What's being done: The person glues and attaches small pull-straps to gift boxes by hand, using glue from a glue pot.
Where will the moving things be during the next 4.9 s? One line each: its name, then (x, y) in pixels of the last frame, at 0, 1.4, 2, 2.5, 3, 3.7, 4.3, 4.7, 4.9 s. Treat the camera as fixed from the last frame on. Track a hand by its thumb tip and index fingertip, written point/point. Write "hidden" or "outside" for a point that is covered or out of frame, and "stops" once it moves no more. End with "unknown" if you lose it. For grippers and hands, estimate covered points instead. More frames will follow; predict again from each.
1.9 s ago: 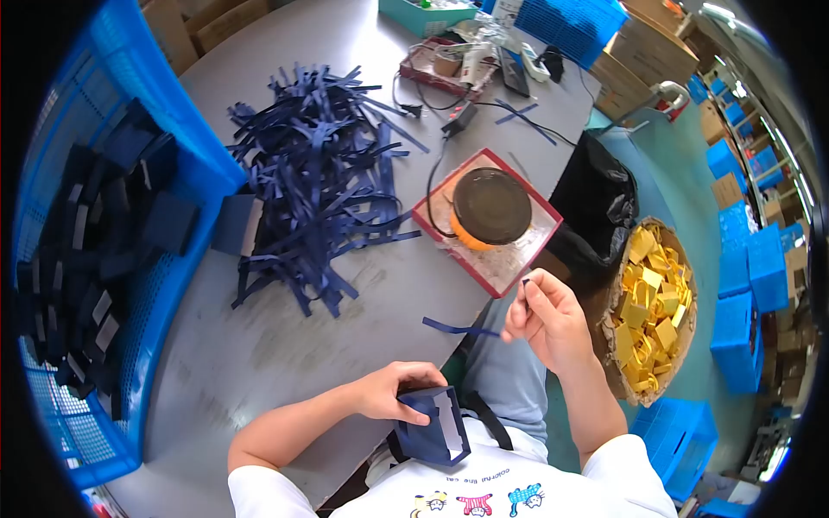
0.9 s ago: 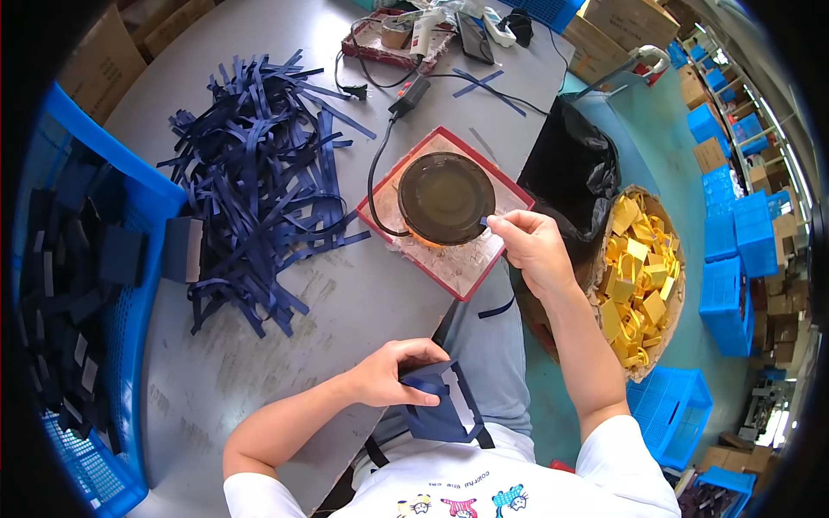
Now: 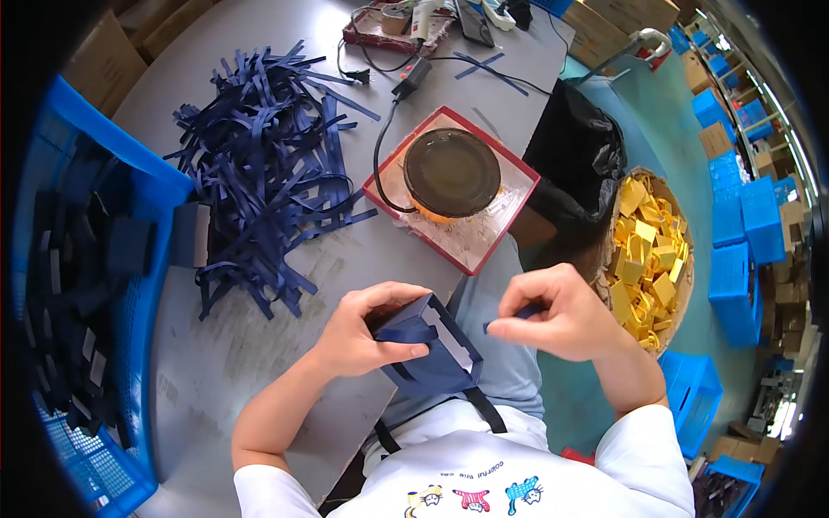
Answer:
navy gift box: (429, 347) (430, 338) (426, 337) (435, 343) (435, 344) (435, 344) (443, 352) (445, 361) (443, 364)
navy ribbon strap: (521, 315) (495, 308) (571, 300) (523, 285) (508, 271) (516, 282) (537, 315) (534, 333) (527, 347)
left hand: (428, 353)/(431, 296) (430, 340)/(425, 289) (437, 328)/(422, 290) (438, 340)/(434, 301) unknown
right hand: (500, 332)/(511, 331) (517, 290)/(503, 295) (611, 231)/(602, 236) (524, 215)/(518, 230) (497, 198)/(498, 218) (507, 220)/(506, 235) (538, 255)/(532, 269) (583, 267)/(576, 297) (593, 282)/(580, 310)

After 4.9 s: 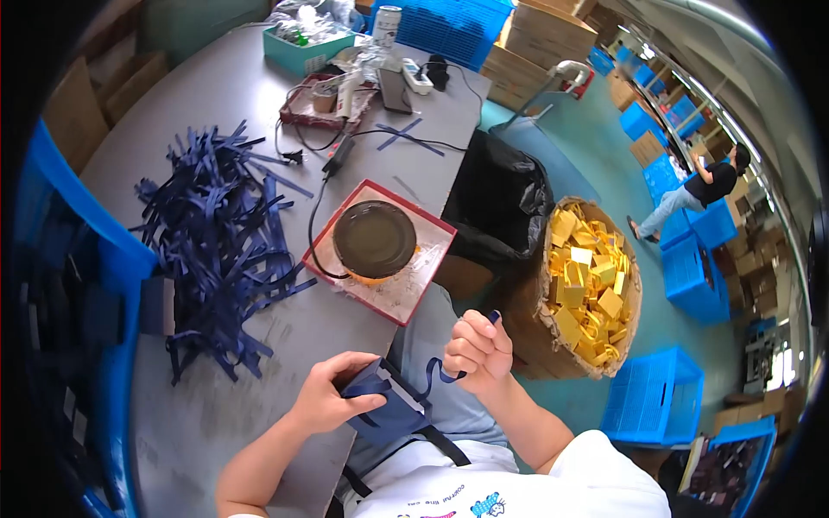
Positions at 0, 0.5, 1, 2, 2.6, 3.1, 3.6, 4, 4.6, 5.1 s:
navy gift box: (386, 401) (381, 420) (377, 427) (375, 413) outside hidden hidden hidden hidden hidden
navy ribbon strap: (453, 376) (429, 396) (420, 391) (415, 366) outside hidden hidden hidden hidden hidden
navy gift box: hidden hidden hidden hidden (78, 444) (78, 444) (78, 420) (142, 455) (275, 489) (300, 482)
navy ribbon strap: hidden hidden hidden hidden hidden hidden hidden hidden (259, 388) (267, 424)
left hand: (388, 401)/(382, 364) (385, 428)/(384, 377) (385, 438)/(389, 384) (375, 421)/(371, 372) outside outside/(168, 514) (93, 424)/(75, 413) (169, 462)/(132, 437) (268, 484)/(276, 420) (319, 495)/(288, 436)
right hand: (501, 311)/(494, 337) (416, 385)/(427, 387) (404, 400)/(417, 397) (414, 353)/(398, 324) (286, 370)/(291, 366) (290, 364)/(297, 362) (289, 356)/(297, 357) (264, 348)/(257, 343) (289, 396)/(291, 393) (333, 435)/(309, 425)

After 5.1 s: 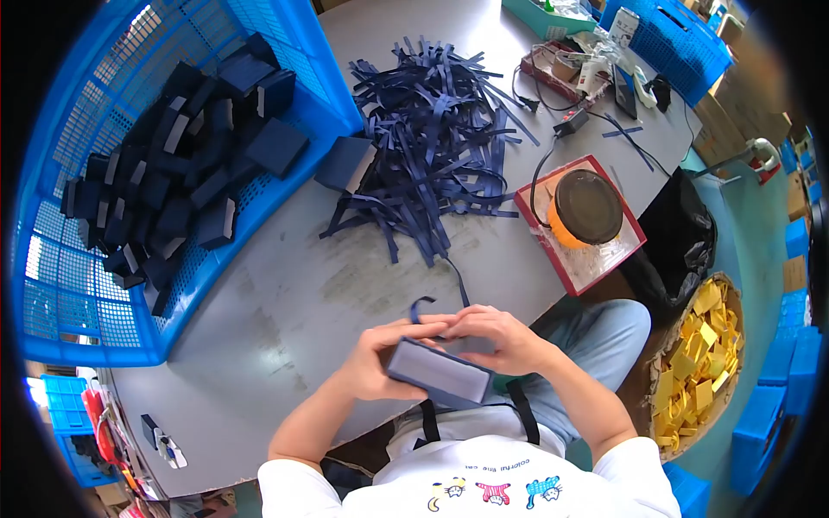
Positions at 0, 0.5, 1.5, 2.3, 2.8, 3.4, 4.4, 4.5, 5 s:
navy gift box: (439, 373) (447, 411) (549, 348) (544, 346) (535, 312) (528, 327) (540, 315) (536, 310) (529, 314)
navy ribbon strap: (422, 308) (428, 343) (632, 293) (630, 272) (609, 306) (584, 340) (588, 302) (616, 286) (624, 295)
left hand: (427, 398)/(445, 327) (439, 424)/(466, 372) (536, 365)/(558, 330) (531, 364)/(555, 333) (526, 325)/(534, 284) (515, 352)/(535, 293) (525, 328)/(532, 284) (523, 317)/(525, 277) (523, 321)/(525, 287)
right hand: (472, 351)/(456, 331) (464, 311)/(450, 332) (640, 243)/(633, 249) (624, 229)/(625, 239) (611, 292)/(617, 297) (564, 352)/(574, 349) (616, 289)/(602, 292) (654, 270)/(645, 269) (647, 244)/(636, 252)

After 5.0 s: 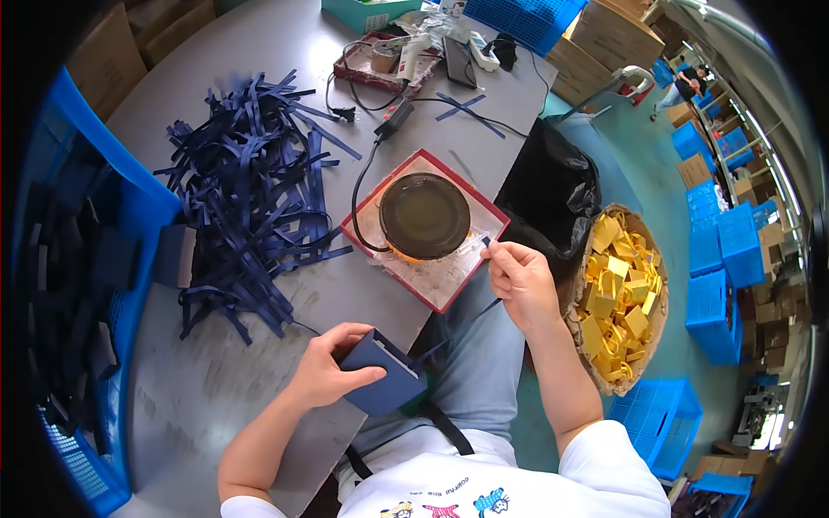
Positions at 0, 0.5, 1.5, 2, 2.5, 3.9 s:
navy gift box: (381, 373) (384, 376) (390, 432) (389, 431) (387, 392) (383, 453)
navy ribbon strap: (490, 307) (476, 301) (446, 404) (441, 407) (416, 342) (382, 462)
left hand: (384, 372)/(376, 332) (388, 375)/(382, 335) (394, 443)/(392, 386) (397, 440)/(392, 386) (390, 393)/(373, 343) (388, 443)/(416, 420)
right hand: (503, 241)/(491, 253) (469, 235)/(468, 254) (423, 405)/(437, 402) (414, 400)/(428, 395) (457, 342)/(464, 327) (345, 332)/(325, 329)

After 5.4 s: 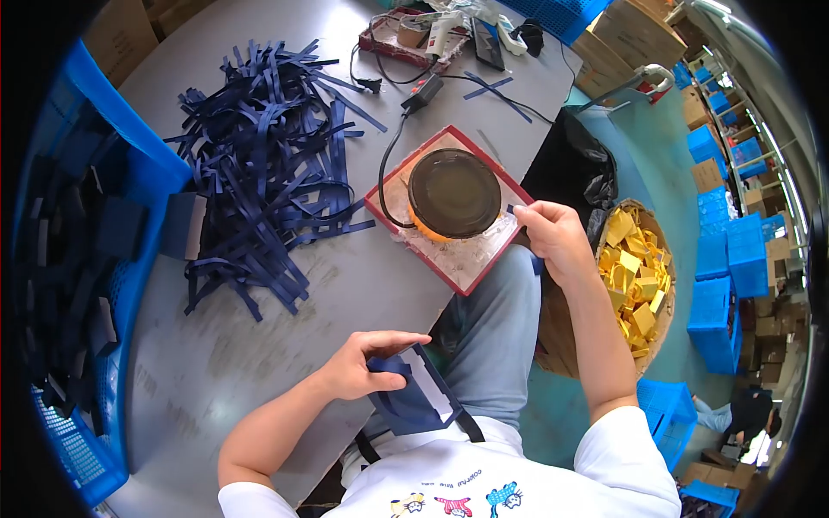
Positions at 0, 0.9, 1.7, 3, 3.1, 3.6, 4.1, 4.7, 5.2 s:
navy gift box: (413, 390) (406, 373) (403, 371) (407, 353) (407, 353) (409, 353) (414, 371) (420, 394) (420, 398)
navy ribbon strap: (391, 404) (384, 385) (380, 391) (385, 370) (385, 372) (392, 370) (391, 385) (390, 404) (391, 407)
navy ribbon strap: (525, 231) (533, 269) (469, 363) (511, 283) (517, 288) (508, 276) (512, 280) (477, 371) (468, 376)
left hand: (412, 386)/(429, 339) (401, 368)/(407, 319) (398, 377)/(400, 326) (400, 351)/(394, 308) (400, 351)/(394, 308) (407, 352)/(400, 311) unknown
right hand: (522, 208)/(524, 223) (523, 225)/(527, 236) (456, 373)/(465, 366) (573, 231)/(564, 229) (566, 225)/(558, 226) (512, 209)/(513, 223) (509, 218)/(515, 230) (456, 365)/(466, 359) (441, 367)/(456, 361)

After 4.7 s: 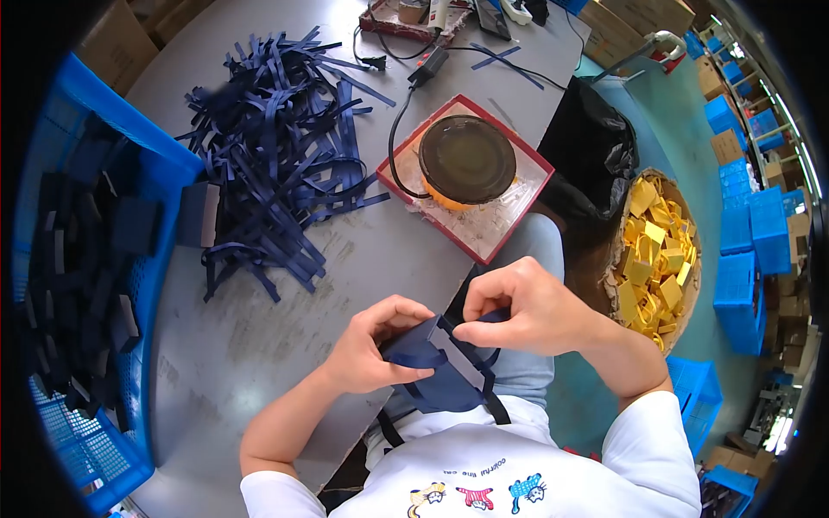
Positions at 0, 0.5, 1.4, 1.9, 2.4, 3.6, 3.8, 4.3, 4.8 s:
navy gift box: (438, 366) (437, 371) outside hidden hidden hidden hidden hidden hidden
navy ribbon strap: (495, 339) (486, 346) (358, 479) hidden hidden hidden hidden hidden hidden
navy gift box: hidden hidden hidden hidden (90, 382) (115, 317) (138, 389) (228, 438) (267, 486)
navy ribbon strap: hidden hidden hidden hidden hidden (286, 278) (286, 278) (310, 286) (304, 345)
left hand: (431, 373)/(432, 317) (430, 382)/(434, 323) (344, 517)/(335, 496) outside (328, 502)/(319, 501) (144, 312)/(122, 306) (162, 371)/(121, 348) (262, 422)/(221, 389) (303, 450)/(257, 424)
right hand: (473, 333)/(484, 327) (458, 336)/(474, 330) (370, 308)/(374, 305) (368, 303)/(371, 301) (389, 288)/(417, 295) (374, 290)/(375, 283) (340, 280)/(325, 276) (328, 287)/(324, 285) (280, 319)/(302, 313)

